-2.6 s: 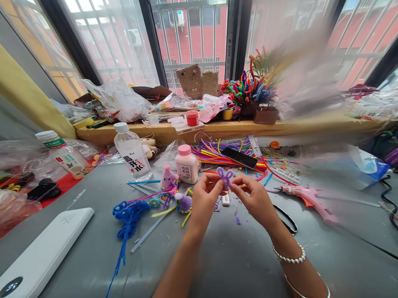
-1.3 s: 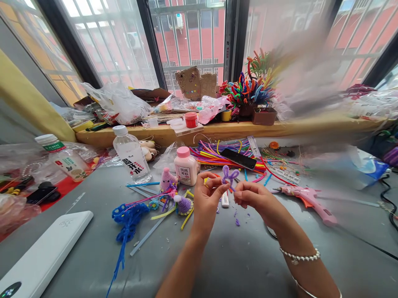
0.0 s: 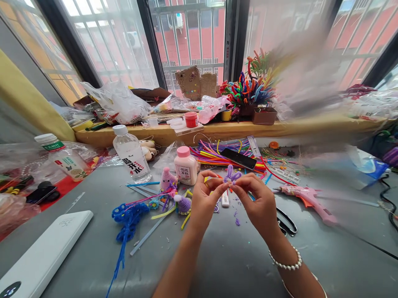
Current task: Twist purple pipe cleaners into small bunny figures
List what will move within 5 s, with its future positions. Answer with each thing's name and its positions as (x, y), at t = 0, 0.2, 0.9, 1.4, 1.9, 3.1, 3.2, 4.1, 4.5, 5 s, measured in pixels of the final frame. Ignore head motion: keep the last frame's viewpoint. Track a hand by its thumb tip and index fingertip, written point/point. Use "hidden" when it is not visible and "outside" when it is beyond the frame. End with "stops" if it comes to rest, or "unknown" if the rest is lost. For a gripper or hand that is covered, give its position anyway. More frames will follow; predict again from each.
left hand: (228, 184)/(215, 178) (227, 183)/(215, 179) (230, 186)/(226, 180) (232, 187)/(229, 183) (230, 184)/(224, 184) (233, 185)/(228, 185) (233, 184)/(227, 184) (227, 181)/(225, 184) (229, 184)/(227, 186) (227, 183)/(221, 184)
right hand: (233, 186)/(234, 190) (231, 184)/(237, 186) (230, 187)/(232, 182) (231, 187)/(233, 185) (228, 186)/(230, 186) (233, 183)/(229, 182) (233, 184)/(230, 188) (231, 190)/(227, 190) (231, 190)/(225, 191) (232, 186)/(232, 193)

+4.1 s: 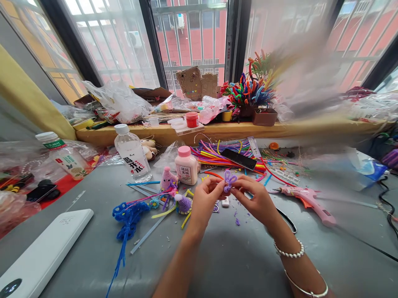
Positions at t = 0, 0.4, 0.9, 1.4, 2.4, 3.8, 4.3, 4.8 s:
purple pipe cleaner bunny: (229, 181) (229, 181) (227, 179) (229, 178) (229, 178) (233, 176) stops
left hand: (228, 181)/(225, 184) (229, 184)/(227, 186) (227, 183)/(222, 184) (231, 184)/(224, 182) (231, 186)/(226, 185) (231, 185)/(228, 181) (235, 187)/(230, 182) (233, 185)/(229, 182)
right hand: (231, 190)/(227, 190) (232, 190)/(226, 191) (233, 186)/(232, 193) (232, 188)/(234, 195) (233, 188)/(235, 188) (235, 187)/(234, 186) stops

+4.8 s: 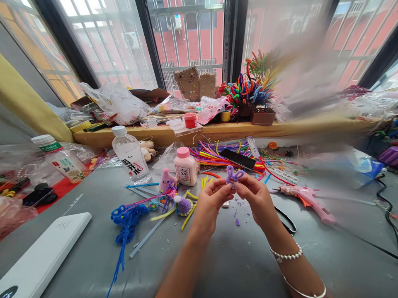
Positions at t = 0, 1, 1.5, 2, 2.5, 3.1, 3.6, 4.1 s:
purple pipe cleaner bunny: (233, 175) (231, 180) (236, 180) (233, 184) (226, 180) (228, 183) (229, 184) (223, 189)
left hand: (232, 186)/(228, 183) (231, 186)/(227, 185) (234, 188)/(232, 185) (230, 186)/(231, 187) (224, 181)/(221, 181) stops
right hand: (235, 184)/(232, 184) (232, 184)/(231, 184) (237, 182)/(232, 182) (232, 185)/(224, 184) (238, 182)/(235, 175) (232, 185)/(231, 186) (234, 186)/(230, 175) (229, 190)/(221, 187)

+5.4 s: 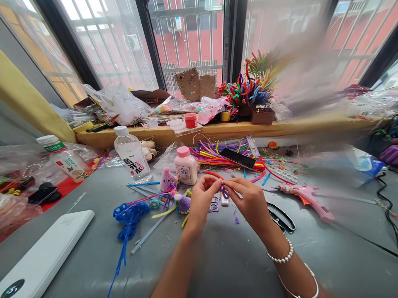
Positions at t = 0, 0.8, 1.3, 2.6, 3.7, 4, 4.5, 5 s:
purple pipe cleaner bunny: (224, 190) (223, 189) (223, 189) hidden (222, 178) (227, 175) (227, 179) (231, 184)
left hand: (223, 181)/(217, 181) (222, 182)/(219, 178) (223, 183)/(220, 181) (223, 184)/(223, 181) (214, 175)/(212, 175) (226, 180)/(223, 177) (225, 182)/(225, 184) (233, 187)/(233, 186)
right hand: (227, 186)/(221, 184) (226, 187)/(222, 185) (227, 187)/(223, 185) (227, 186)/(225, 187) (232, 180)/(228, 176) (231, 179)/(228, 181) (231, 180)/(228, 184) (230, 183)/(225, 184)

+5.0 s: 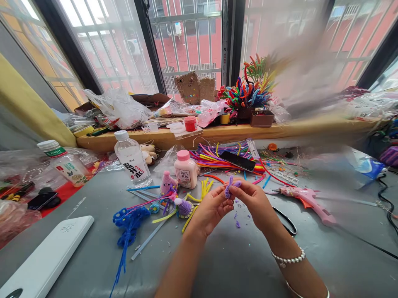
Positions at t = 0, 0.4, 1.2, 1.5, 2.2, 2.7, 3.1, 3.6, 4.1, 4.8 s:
purple pipe cleaner bunny: (231, 189) (232, 182) (229, 180) (229, 181) (222, 187) (224, 185) (225, 201) (220, 219) stops
pale pink pipe cleaner: hidden hidden hidden hidden hidden hidden (240, 170) (231, 169) (225, 182) (210, 183)
hot pink pipe cleaner piece: hidden hidden hidden hidden (254, 183) (254, 183) (254, 183) (254, 183) (254, 183) (236, 201)
left hand: (233, 191)/(233, 190) (232, 188)/(228, 187) (233, 188)/(225, 188) (236, 190)/(229, 185) (231, 192)/(222, 194) (229, 190)/(220, 193) (228, 209)/(224, 205) (229, 192)/(225, 187) (224, 183)/(223, 186) (216, 179)/(215, 182)
right hand: (230, 187)/(225, 189) (235, 182)/(233, 188) (234, 183)/(233, 187) (232, 183)/(232, 188) (262, 186)/(258, 187) (252, 182)/(247, 182) (242, 172)/(240, 172) (257, 168)/(252, 168) (247, 174)/(247, 171) (245, 198)/(233, 193)

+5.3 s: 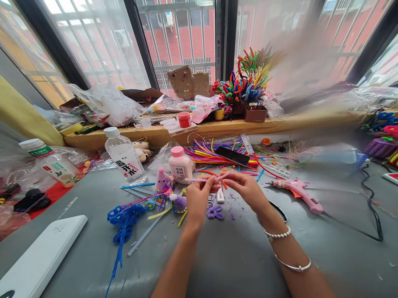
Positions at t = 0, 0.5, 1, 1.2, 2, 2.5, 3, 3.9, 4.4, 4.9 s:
pale pink pipe cleaner: (218, 179) (234, 162) (225, 177) (224, 179) (220, 178) (221, 178) (223, 178) (206, 174) (204, 172) (202, 173)
left hand: (216, 176)/(217, 179) (202, 172)/(204, 176) (218, 177)/(221, 181) (217, 179)/(220, 178) (215, 176)/(216, 181) (214, 176)/(215, 180) (223, 179)/(222, 181) (222, 180)/(218, 185) (218, 177)/(217, 182) (219, 179)/(216, 177)
right hand: (224, 181)/(218, 179) (251, 163)/(248, 164) (231, 171)/(227, 174) (229, 175)/(228, 176) (238, 168)/(235, 170) (235, 171)/(232, 170) (228, 175)/(227, 178) (226, 180)/(227, 182) (225, 184)/(215, 181) (226, 182)/(218, 179)

